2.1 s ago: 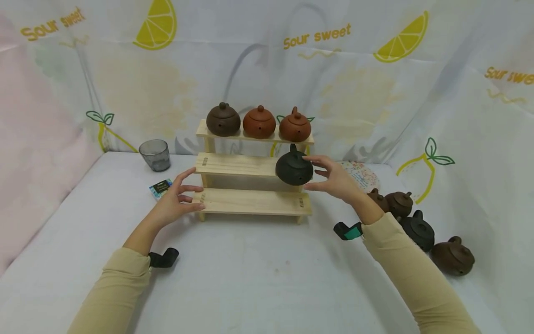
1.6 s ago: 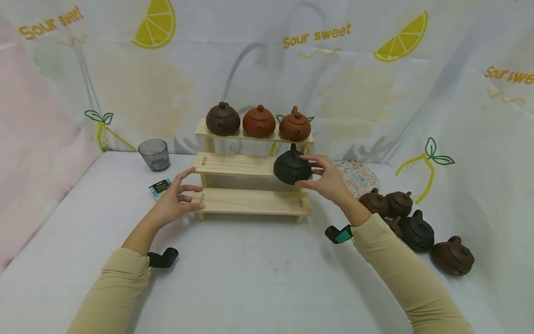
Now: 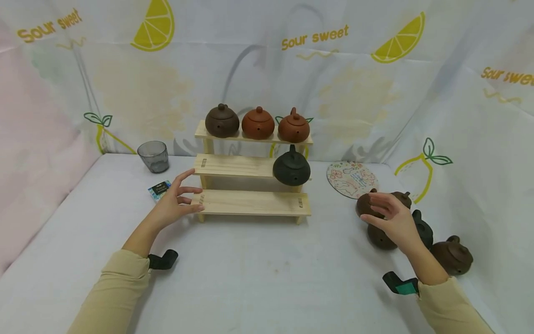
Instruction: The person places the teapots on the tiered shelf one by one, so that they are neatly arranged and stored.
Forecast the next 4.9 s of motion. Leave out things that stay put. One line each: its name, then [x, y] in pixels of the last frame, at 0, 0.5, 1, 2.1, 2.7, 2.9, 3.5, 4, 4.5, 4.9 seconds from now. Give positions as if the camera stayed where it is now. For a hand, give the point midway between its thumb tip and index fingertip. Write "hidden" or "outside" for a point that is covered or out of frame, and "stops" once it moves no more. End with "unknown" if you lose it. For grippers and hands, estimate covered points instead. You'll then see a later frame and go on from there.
brown clay teapot: [381, 237] [381, 237] [381, 237] [374, 236] [348, 229] [338, 226] [309, 217] [276, 199] [256, 174] [253, 167]
right hand: [361, 206] [379, 218] [383, 226] [366, 233] [341, 230] [333, 226] [304, 218] [271, 200] [249, 173] [244, 167]

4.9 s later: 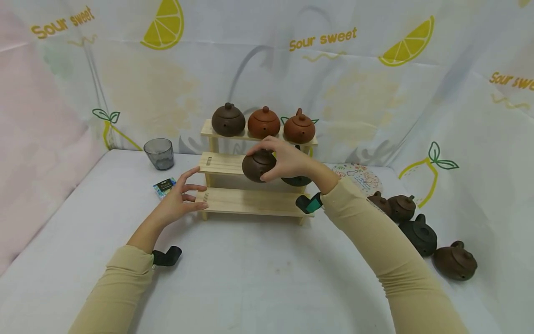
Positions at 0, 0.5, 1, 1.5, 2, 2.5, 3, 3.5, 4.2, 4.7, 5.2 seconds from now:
right hand: [249, 166] [251, 167] [254, 167] [257, 166] [279, 172] [305, 186] [327, 202] [350, 212] [371, 210] stops

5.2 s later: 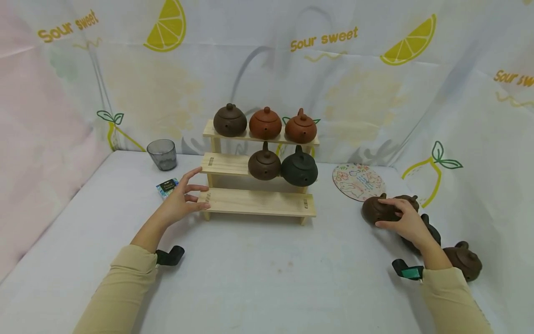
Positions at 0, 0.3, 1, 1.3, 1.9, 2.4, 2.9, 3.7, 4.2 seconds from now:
brown clay teapot: [377, 210] [376, 210] [364, 215] [361, 217] [342, 221] [317, 220] [280, 207] [233, 174] [228, 165]
right hand: [374, 212] [371, 212] [358, 216] [356, 217] [338, 223] [314, 223] [277, 211] [227, 176] [221, 167]

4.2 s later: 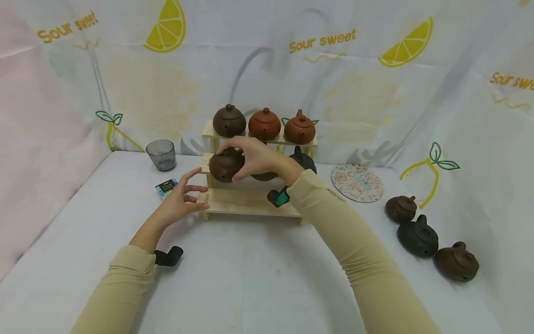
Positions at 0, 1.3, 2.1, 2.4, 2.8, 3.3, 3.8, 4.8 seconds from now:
right hand: [221, 167] [225, 163] [265, 183] [282, 190] [307, 202] [343, 211] [381, 220] [411, 237]

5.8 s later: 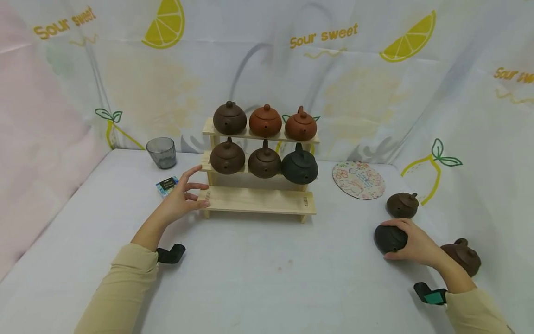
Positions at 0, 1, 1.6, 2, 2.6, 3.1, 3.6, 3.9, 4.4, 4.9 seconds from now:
dark green clay teapot: [390, 238] [307, 224] [255, 212] [239, 208] [232, 200] [227, 196] stops
right hand: [378, 242] [297, 229] [246, 218] [229, 212] [230, 203] [228, 198] [242, 204] [261, 217] [308, 227] [371, 228]

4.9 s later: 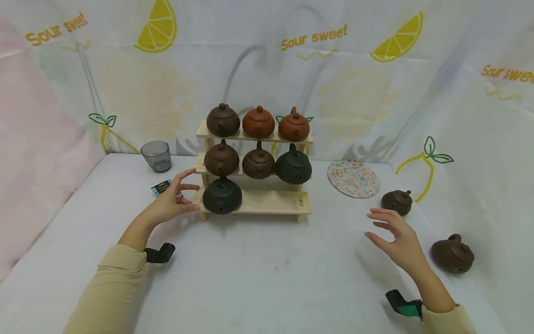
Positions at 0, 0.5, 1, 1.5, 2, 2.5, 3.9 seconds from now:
small brown clay teapot: [396, 202] [396, 202] [396, 202] [396, 203] [390, 206] [373, 207] [301, 211]
right hand: [364, 226] [396, 218] [402, 198] [395, 196] [386, 201] [372, 203] [298, 211]

